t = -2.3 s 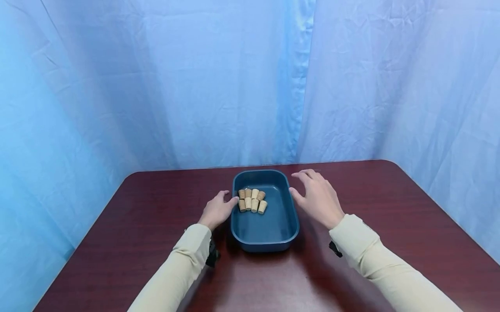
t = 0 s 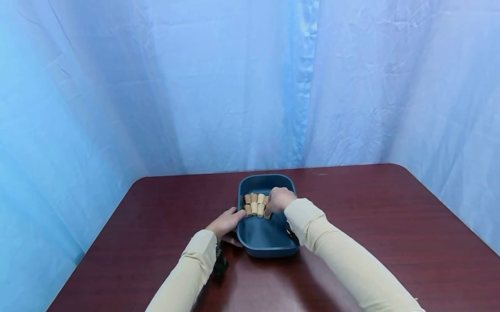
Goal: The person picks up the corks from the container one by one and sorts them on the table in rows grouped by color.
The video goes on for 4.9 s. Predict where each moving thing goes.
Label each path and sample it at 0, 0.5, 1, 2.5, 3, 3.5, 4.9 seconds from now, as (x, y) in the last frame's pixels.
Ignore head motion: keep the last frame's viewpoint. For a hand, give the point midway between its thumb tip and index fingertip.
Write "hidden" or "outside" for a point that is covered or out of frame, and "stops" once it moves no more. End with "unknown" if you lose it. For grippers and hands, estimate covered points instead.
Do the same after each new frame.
light tan cork: (268, 213) (268, 214) hidden (286, 183) (299, 185) (307, 192) (310, 204)
right hand: (272, 212) (271, 212) (272, 215) (288, 185) (301, 186) (310, 193) (313, 206)

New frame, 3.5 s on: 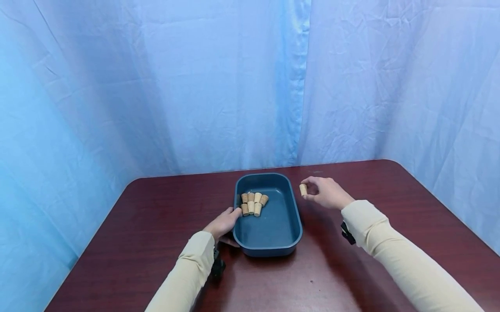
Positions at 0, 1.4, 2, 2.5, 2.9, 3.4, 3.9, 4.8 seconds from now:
light tan cork: (303, 190) (306, 202) stops
right hand: (306, 191) (309, 203) (309, 203) (309, 203) (309, 203) (309, 203) (308, 202) (309, 197)

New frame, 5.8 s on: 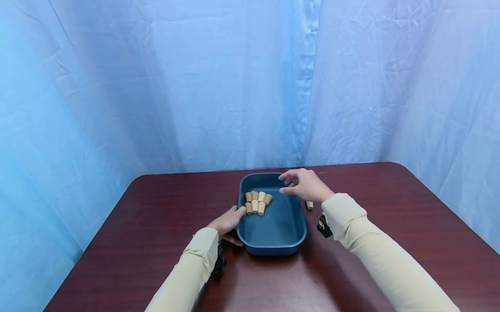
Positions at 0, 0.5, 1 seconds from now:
right hand: (284, 184) (267, 190) (264, 202)

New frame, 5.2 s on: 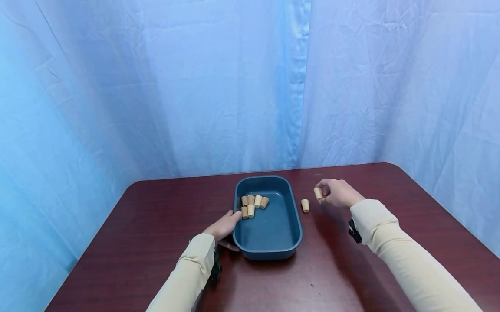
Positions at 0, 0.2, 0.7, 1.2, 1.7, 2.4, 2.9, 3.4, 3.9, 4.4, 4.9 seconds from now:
light tan cork: (318, 193) (319, 197) (318, 204) stops
right hand: (321, 195) (322, 199) (322, 205) (322, 206) (322, 206) (320, 203) (320, 202) (320, 202) (316, 195) (285, 186) (266, 191)

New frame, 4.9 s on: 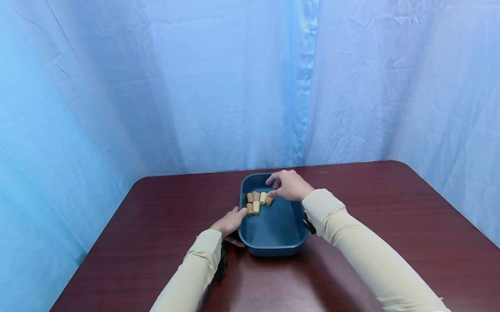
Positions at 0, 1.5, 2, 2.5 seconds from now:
right hand: (271, 189) (258, 208) (258, 211) (260, 205)

